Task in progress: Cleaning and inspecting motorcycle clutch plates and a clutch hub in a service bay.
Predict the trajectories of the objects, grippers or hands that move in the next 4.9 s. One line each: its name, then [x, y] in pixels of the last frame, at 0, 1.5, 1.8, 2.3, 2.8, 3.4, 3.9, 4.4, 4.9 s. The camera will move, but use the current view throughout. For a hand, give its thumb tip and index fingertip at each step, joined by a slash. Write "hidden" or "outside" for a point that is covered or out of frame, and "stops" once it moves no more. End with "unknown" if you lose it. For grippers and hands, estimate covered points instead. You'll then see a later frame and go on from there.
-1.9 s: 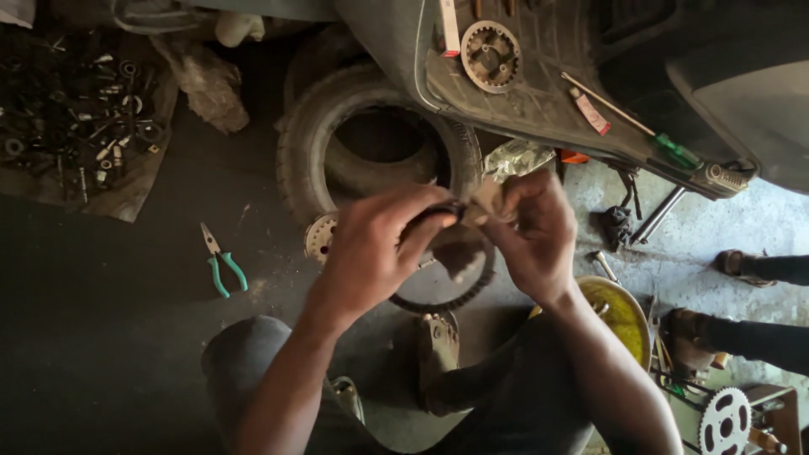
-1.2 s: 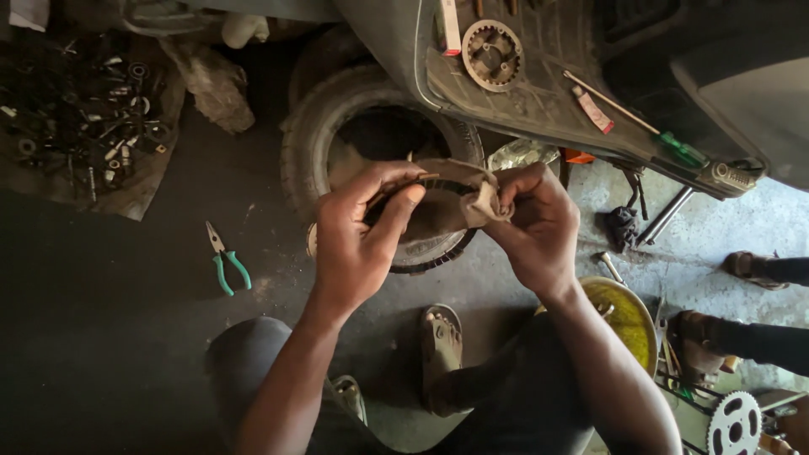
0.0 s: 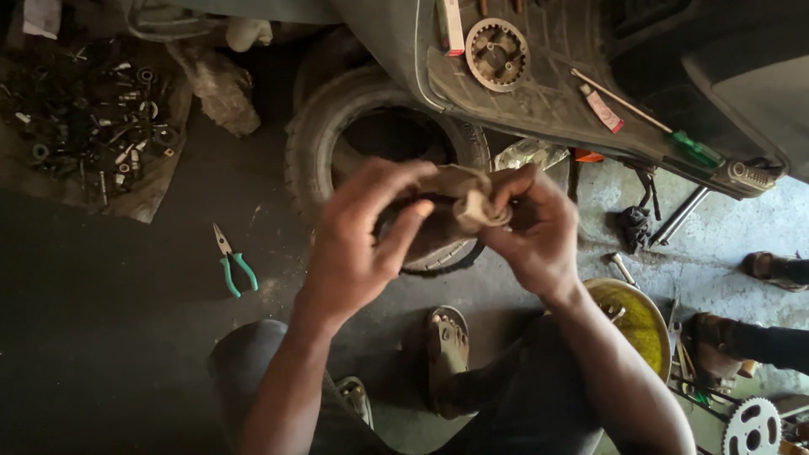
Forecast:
black clutch friction plate ring: [430, 227] [379, 200] [335, 180] [275, 172] [314, 175] [410, 192] [391, 182] [378, 180] [362, 175]
beige cloth rag: [458, 205] [442, 188] [419, 242] [339, 329] [398, 266] [478, 180] [432, 219] [394, 191] [426, 187]
left hand: [424, 202]/[425, 174] [369, 171]/[368, 161] [316, 147]/[314, 143] [239, 129]/[233, 126] [285, 149]/[286, 139] [442, 210]/[426, 199] [420, 191]/[403, 190] [416, 184]/[394, 186] [400, 178]/[378, 179]
right hand: [472, 218]/[497, 202] [478, 194]/[484, 190] [468, 250]/[448, 219] [436, 356]/[434, 378] unknown

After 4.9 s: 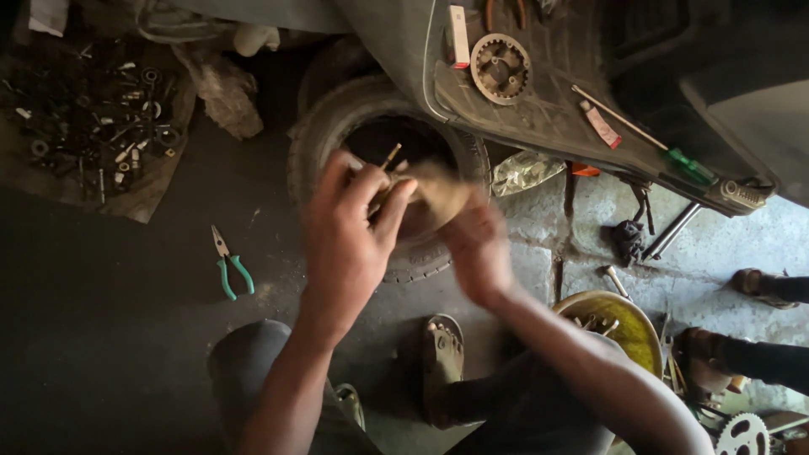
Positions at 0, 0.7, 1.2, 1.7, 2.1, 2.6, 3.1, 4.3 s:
black clutch friction plate ring: [377, 182] [381, 193] [388, 219] [424, 254] [428, 264] [433, 258] [426, 253] [415, 243]
beige cloth rag: [436, 196] [431, 254] [499, 229] [486, 221] [477, 237] [485, 223] [481, 226] [478, 214]
left hand: [413, 186]/[392, 186] [419, 192]/[392, 195] [380, 203]/[390, 177] [435, 238]/[446, 222] [434, 237]/[447, 224] [438, 237]/[445, 227] [437, 227]/[442, 218] [412, 212]/[422, 200]
right hand: [443, 211]/[429, 203] [437, 287]/[422, 231] [529, 198]/[492, 186] [468, 239]/[474, 219] [470, 233]/[463, 225] [474, 233]/[475, 226] [480, 231]/[469, 215] [470, 221]/[468, 206]

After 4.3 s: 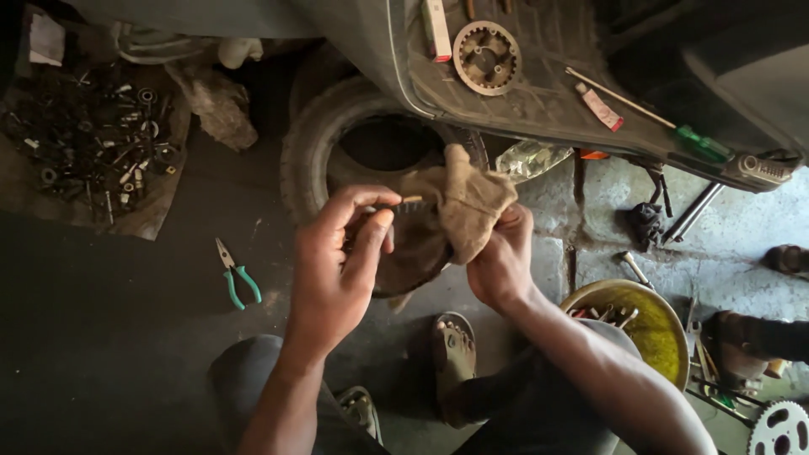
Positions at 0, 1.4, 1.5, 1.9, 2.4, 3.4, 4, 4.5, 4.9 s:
black clutch friction plate ring: [398, 245] [393, 227] [386, 224] [390, 229] [369, 213] [399, 239] [394, 226] [377, 211] [381, 191]
beige cloth rag: [465, 209] [474, 184] [471, 184] [453, 196] [465, 185] [443, 192] [454, 184] [443, 189] [416, 204]
left hand: [389, 215]/[398, 201] [349, 207]/[351, 194] [340, 208]/[342, 194] [342, 210]/[344, 199] [310, 200]/[310, 191] [402, 205]/[397, 199] [382, 198]/[379, 190] [338, 187]/[340, 181] [315, 192]/[322, 176]
right hand: [458, 216]/[454, 200] [476, 181]/[465, 159] [473, 186]/[464, 169] [439, 208]/[437, 179] [473, 183]/[462, 176] [446, 207]/[447, 209] [462, 196]/[457, 193] [453, 196]/[447, 190] [436, 208]/[428, 205]

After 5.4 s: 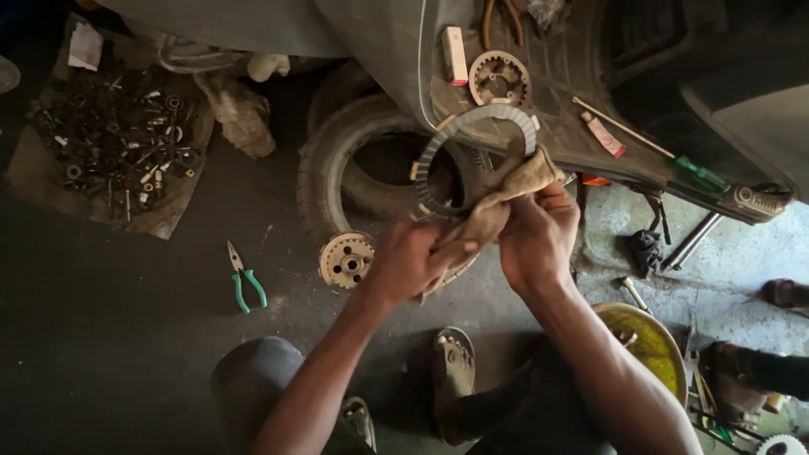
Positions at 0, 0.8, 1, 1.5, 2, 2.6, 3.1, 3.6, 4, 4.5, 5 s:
black clutch friction plate ring: [475, 162] [436, 187] [425, 193] [377, 205] [426, 255] [409, 236] [407, 227] [314, 189] [381, 277] [368, 282] [365, 271]
beige cloth rag: [493, 209] [448, 230] [444, 224] [526, 219] [438, 188] [448, 233] [419, 308] [427, 340] [433, 359] [419, 308] [415, 300]
left hand: [467, 249]/[456, 240] [420, 224]/[442, 172] [402, 212]/[423, 172] [316, 188]/[377, 137] [392, 227]/[441, 204] [363, 230]/[412, 172] [369, 232]/[402, 173] [302, 223]/[300, 164] [399, 274]/[368, 245] [332, 282]/[330, 266] [338, 285]/[329, 264]
right hand: [517, 185]/[513, 175] [444, 228]/[434, 219] [448, 228]/[444, 226] [579, 185]/[567, 167] [449, 199]/[460, 183] [445, 230]/[450, 216] [423, 284]/[422, 280] [444, 295]/[434, 299] [410, 324]/[404, 303] [406, 267]/[411, 274] [400, 262]/[405, 267]

